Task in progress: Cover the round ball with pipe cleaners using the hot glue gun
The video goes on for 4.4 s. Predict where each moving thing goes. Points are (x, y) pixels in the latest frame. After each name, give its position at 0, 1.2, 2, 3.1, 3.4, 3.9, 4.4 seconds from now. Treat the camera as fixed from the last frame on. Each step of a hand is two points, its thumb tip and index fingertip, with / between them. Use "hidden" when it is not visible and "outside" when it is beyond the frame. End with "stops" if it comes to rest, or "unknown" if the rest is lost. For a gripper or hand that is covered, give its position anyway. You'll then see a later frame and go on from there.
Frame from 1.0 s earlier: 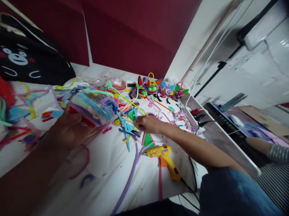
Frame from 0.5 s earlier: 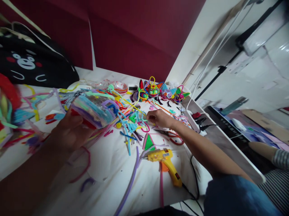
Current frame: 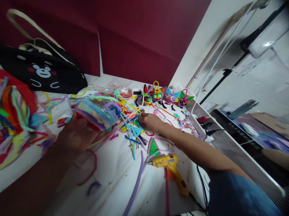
ball wrapped in pastel pipe cleaners: (98, 113) (84, 106) (78, 102) (76, 102) (77, 103) (75, 101) (73, 102)
blue woven pipe cleaner piece: (135, 131) (132, 129) (137, 131) (126, 103) stops
left hand: (93, 117)/(87, 98) (77, 111)/(75, 99) (71, 108)/(67, 96) (66, 106)/(64, 95) (67, 107)/(66, 95) (63, 105)/(62, 91) (63, 106)/(61, 92)
right hand: (142, 123)/(140, 122) (131, 128)/(130, 130) (119, 120)/(116, 120) (130, 105)/(128, 105) (115, 118)/(116, 113) (117, 106)/(119, 107) (119, 109)/(123, 112)

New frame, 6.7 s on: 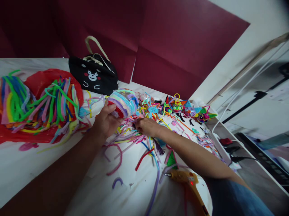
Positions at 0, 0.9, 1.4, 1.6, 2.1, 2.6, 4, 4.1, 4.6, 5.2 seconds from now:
ball wrapped in pastel pipe cleaners: (123, 104) (130, 111) (143, 129) (149, 136) (150, 140) (151, 141) (149, 138) (149, 138) (149, 138) (151, 137)
light blue pipe cleaner: hidden (162, 118) (165, 111) (164, 111) (161, 116) (156, 122) (159, 126) (159, 126) (159, 124) (164, 117)
left hand: (118, 106)/(115, 97) (125, 110)/(127, 99) (129, 129)/(138, 121) (135, 140)/(146, 118) (138, 144)/(147, 121) (141, 147)/(150, 123) (140, 143)/(148, 123) (141, 143)/(148, 123) (143, 144)/(149, 123) (149, 150)/(150, 117)
right hand: (140, 129)/(137, 133) (161, 116)/(166, 115) (169, 112)/(169, 112) (166, 113)/(167, 111) (165, 120)/(162, 118) (166, 127)/(163, 125) (173, 131)/(169, 123) (174, 131)/(170, 123) (172, 130)/(168, 126) (177, 124)/(176, 126)

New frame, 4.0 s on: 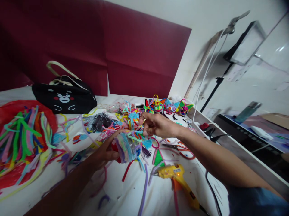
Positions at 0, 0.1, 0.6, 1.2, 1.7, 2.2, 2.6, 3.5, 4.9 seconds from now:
light blue pipe cleaner: (133, 132) (133, 132) (133, 131) (135, 123) (137, 137) (136, 138) (134, 138) (129, 136) (133, 138)
left hand: (116, 154)/(124, 132) (117, 154)/(125, 132) (118, 154)/(127, 131) (125, 159)/(126, 126) (128, 157)/(125, 129) (128, 155)/(125, 130) (128, 153)/(124, 129) (129, 151)/(125, 130) (127, 145)/(125, 129)
right hand: (148, 133)/(141, 127) (148, 133)/(141, 127) (146, 133)/(141, 130) (147, 126)/(146, 129) (153, 145)/(151, 147) (151, 146)/(150, 150) (148, 148)/(142, 144) (144, 150)/(134, 138) (142, 146)/(134, 139)

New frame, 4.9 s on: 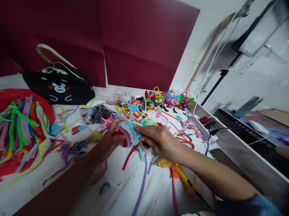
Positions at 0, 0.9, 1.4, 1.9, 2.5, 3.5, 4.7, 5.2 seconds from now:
ball wrapped in pastel pipe cleaners: (126, 134) (127, 132) (128, 135) (128, 136) (128, 136) (128, 135) (133, 138) hidden
light blue pipe cleaner: (133, 130) (132, 127) (133, 129) (133, 130) (133, 130) (134, 130) (137, 137) hidden
left hand: (127, 137)/(124, 121) (130, 139)/(125, 122) (132, 142)/(127, 123) (132, 142)/(127, 124) (133, 142)/(128, 125) (127, 140)/(124, 122) (129, 142)/(128, 124) unknown
right hand: (142, 137)/(133, 130) (142, 136)/(133, 131) (142, 134)/(138, 133) (142, 134)/(137, 133) (141, 134)/(136, 135) (143, 136)/(139, 134) (148, 149)/(147, 152) (182, 142)/(178, 143)

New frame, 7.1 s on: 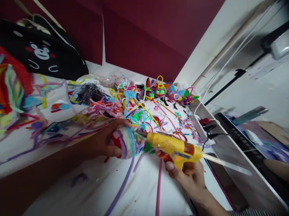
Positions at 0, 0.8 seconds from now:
yellow hot glue gun: (174, 149) (168, 155)
left hand: (118, 152)/(130, 125) (124, 153)/(132, 128)
right hand: (166, 164)/(166, 158) (162, 170)/(163, 155)

